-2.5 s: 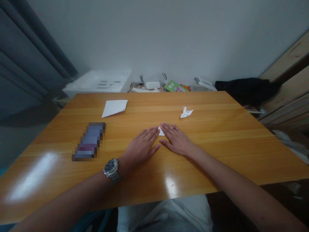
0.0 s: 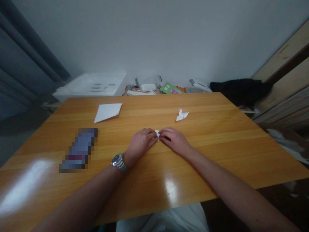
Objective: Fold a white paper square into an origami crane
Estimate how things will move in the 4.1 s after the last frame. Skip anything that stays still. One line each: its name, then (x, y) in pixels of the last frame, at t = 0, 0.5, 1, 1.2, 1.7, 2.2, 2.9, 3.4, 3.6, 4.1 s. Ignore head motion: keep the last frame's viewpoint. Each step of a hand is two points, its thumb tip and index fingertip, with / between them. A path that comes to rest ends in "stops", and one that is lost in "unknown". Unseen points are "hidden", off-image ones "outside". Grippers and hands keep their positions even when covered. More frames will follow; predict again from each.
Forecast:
left hand: (158, 139)/(157, 138) (157, 137)/(156, 138) (157, 135)/(156, 136) (157, 138)/(155, 137) (156, 137)/(155, 138) (155, 136)/(155, 135) (156, 140)/(159, 137) (154, 143)/(156, 140) (152, 144)/(156, 142) (155, 145)/(157, 137)

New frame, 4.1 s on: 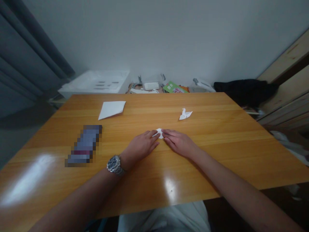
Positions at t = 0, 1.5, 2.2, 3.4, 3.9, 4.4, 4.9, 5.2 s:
left hand: (158, 143)/(161, 135) (159, 143)/(162, 136) (158, 142)/(158, 132) (157, 142)/(159, 134) (153, 139)/(159, 134) (158, 140)/(159, 135) stops

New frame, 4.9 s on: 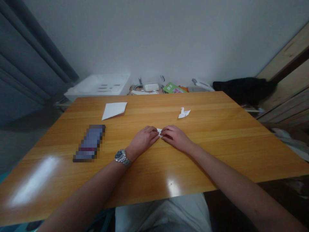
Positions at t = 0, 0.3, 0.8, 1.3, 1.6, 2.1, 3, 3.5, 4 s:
left hand: (160, 137)/(160, 136) (159, 138)/(159, 136) (158, 135)/(158, 136) (158, 134)/(158, 134) (158, 138)/(160, 137) (157, 140)/(161, 136) (155, 142)/(158, 137) (155, 139)/(157, 137) (157, 137)/(159, 135)

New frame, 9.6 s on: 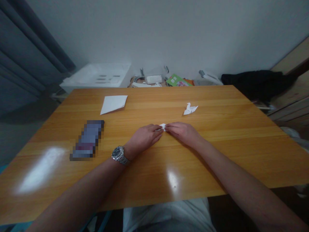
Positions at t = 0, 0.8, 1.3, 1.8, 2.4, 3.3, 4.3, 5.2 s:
left hand: (161, 135)/(163, 132) (159, 138)/(163, 131) (156, 137)/(161, 133) (159, 134)/(161, 132) (160, 136)/(163, 130) (155, 135)/(162, 128) (164, 136)/(163, 134) (162, 133)/(162, 133)
right hand: (169, 132)/(165, 131) (171, 135)/(165, 131) (174, 135)/(169, 131) (170, 131)/(169, 131) (171, 133)/(167, 131) (170, 136)/(164, 131) (167, 135)/(165, 135) (167, 132)/(165, 134)

